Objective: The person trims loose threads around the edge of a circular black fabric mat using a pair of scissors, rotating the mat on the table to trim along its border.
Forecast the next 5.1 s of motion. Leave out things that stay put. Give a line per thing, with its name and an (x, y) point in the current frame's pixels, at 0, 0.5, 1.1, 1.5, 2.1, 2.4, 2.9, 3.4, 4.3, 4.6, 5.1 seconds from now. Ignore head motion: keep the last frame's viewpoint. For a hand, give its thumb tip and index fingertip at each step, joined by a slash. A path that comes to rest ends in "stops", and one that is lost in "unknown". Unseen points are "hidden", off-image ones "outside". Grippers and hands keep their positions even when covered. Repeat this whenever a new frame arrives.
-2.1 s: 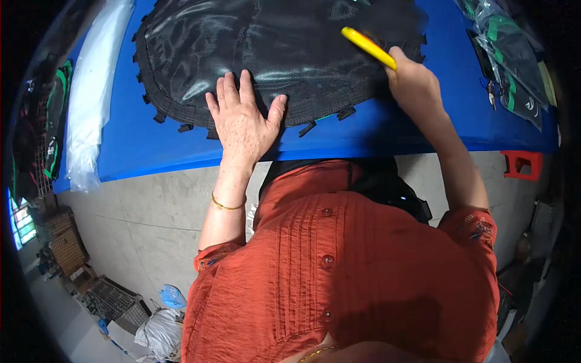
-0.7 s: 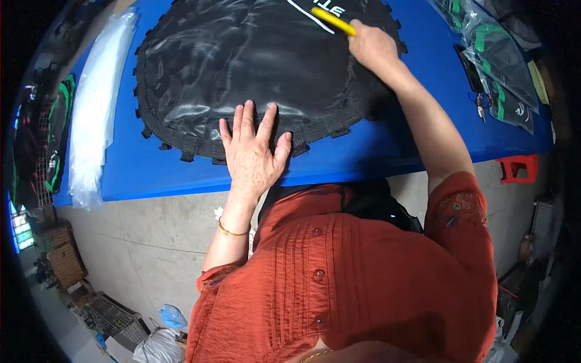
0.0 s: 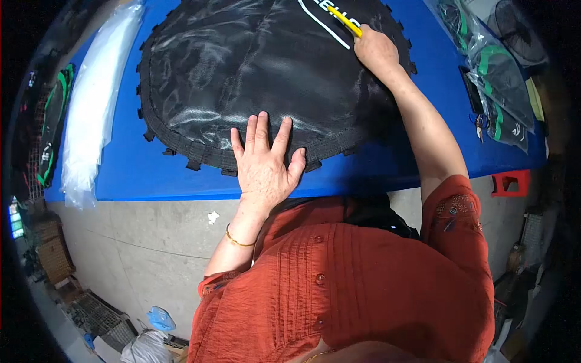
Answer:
scissors with yellow and red handles: (354, 29) (286, 22) (220, 119) (328, 49) (371, 101) (385, 57) (363, 40) (358, 53) (283, 145) (251, 130) (232, 141)
left hand: (298, 151)/(287, 119) (299, 152)/(286, 120) (300, 153)/(287, 127) (298, 151)/(287, 122) (296, 151)/(288, 122) (296, 151)/(287, 123) (297, 151)/(288, 121) (297, 150)/(288, 120) (257, 162)/(245, 147) (259, 161)/(248, 149) (200, 147)/(187, 138)
right hand: (356, 36)/(361, 34) (292, 26)/(298, 23) (240, 122)/(239, 110) (335, 58)/(339, 52) (379, 109)/(384, 109) (386, 66)/(392, 65) (369, 49)/(375, 47) (365, 63)/(369, 61) (294, 141)/(267, 131) (262, 123)/(245, 120) (243, 138)/(226, 135)

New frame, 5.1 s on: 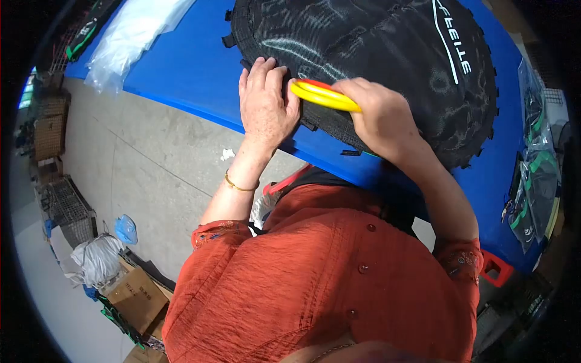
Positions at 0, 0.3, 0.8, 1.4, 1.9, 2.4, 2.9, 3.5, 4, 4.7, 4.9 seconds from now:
scissors with yellow and red handles: (341, 99) (318, 55) (283, 37) (312, 48) (331, 55) (324, 81) (334, 64) (352, 89) (356, 123) (361, 118) (371, 139)
left hand: (291, 83)/(282, 66) (292, 85)/(280, 75) (290, 82)/(277, 73) (291, 83)/(277, 74) (293, 83)/(278, 75) (290, 83)/(276, 71) (292, 81)/(281, 74) (290, 81)/(276, 72) (306, 88)/(278, 71) (299, 87)/(283, 74) (297, 87)/(283, 73)
right hand: (353, 103)/(340, 90) (326, 61)/(320, 54) (289, 43)/(288, 36) (327, 53)/(317, 43) (338, 61)/(336, 57) (338, 88)/(327, 75) (351, 72)/(339, 58) (361, 93)/(360, 88) (364, 133)/(368, 122) (374, 120)/(364, 112) (385, 140)/(371, 126)

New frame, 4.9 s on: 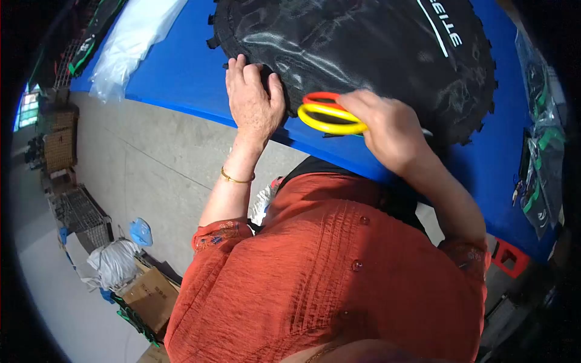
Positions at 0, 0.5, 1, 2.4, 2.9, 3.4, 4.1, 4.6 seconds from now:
scissors with yellow and red handles: (347, 116) (339, 79) (306, 62) (291, 54) (310, 64) (322, 65) (332, 79) (398, 94)
left hand: (274, 76)/(259, 65) (272, 75)/(258, 64) (274, 76)/(256, 67) (274, 77)/(256, 70) (277, 78)/(260, 70) (264, 83)/(245, 73) (265, 90)/(244, 74) (421, 274)/(432, 264)
right hand: (362, 115)/(344, 102) (350, 80)/(332, 68) (310, 66)/(301, 54) (298, 58)/(296, 50) (318, 69)/(315, 65) (319, 73)/(314, 61) (336, 85)/(327, 76) (408, 102)/(405, 88)

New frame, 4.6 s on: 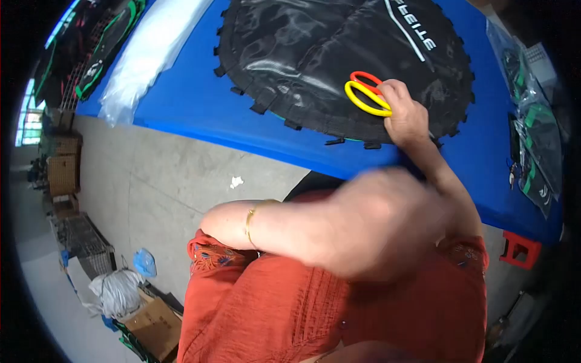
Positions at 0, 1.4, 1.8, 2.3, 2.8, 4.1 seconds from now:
scissors with yellow and red handles: (377, 98) (380, 101) (380, 99) (384, 114) (388, 96) (395, 112)
left hand: (419, 234)/(427, 223) (433, 314)/(446, 297) (379, 135)/(381, 126) (348, 128)/(347, 108) stops
right hand: (387, 104)/(381, 91) (388, 106)/(382, 92) (389, 101)/(382, 88) (385, 116)/(378, 101) (383, 100)/(382, 92) (388, 115)/(393, 109)

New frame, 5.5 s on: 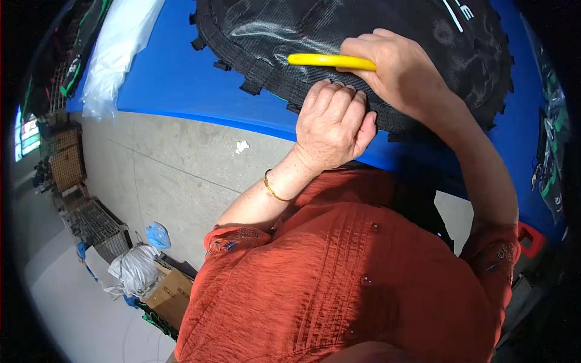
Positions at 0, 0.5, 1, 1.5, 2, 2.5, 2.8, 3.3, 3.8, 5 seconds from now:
scissors with yellow and red handles: (352, 63) (320, 56) (294, 55) (313, 57) (330, 59) (342, 63) (358, 81) (404, 96) (418, 113) (419, 111)
left hand: (369, 114)/(366, 94) (371, 117)/(361, 99) (370, 117)/(360, 100) (369, 115)/(363, 99) (370, 116)/(363, 99) (371, 116)/(363, 99) (369, 116)/(362, 107) (365, 117)/(359, 112) unknown
right hand: (345, 65)/(352, 56) (316, 64)/(322, 56) (291, 62)/(289, 54) (308, 66)/(307, 57) (327, 67)/(327, 58) (339, 72)/(338, 63) (356, 88)/(355, 78) (393, 105)/(394, 93) (422, 107)/(411, 92) (415, 108)/(407, 91)

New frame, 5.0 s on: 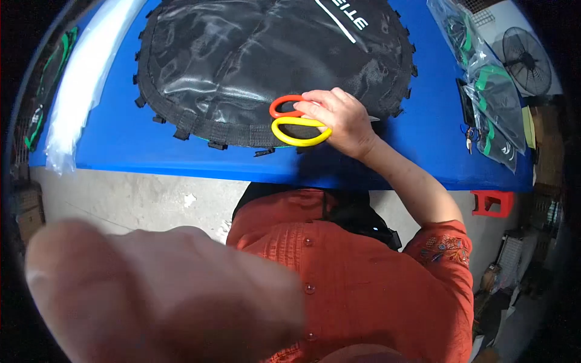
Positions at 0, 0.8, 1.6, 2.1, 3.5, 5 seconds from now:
scissors with yellow and red handles: (315, 121) (314, 121) (314, 120) (313, 121) (311, 121) (361, 66)
left hand: (40, 280)/outside outside outside outside (266, 178)/(260, 157) (217, 112)/(192, 86)
right hand: (311, 119)/(300, 108) (312, 119)/(299, 108) (308, 118)/(299, 105) (310, 118)/(299, 105) (314, 118)/(299, 105) (367, 71)/(357, 56)

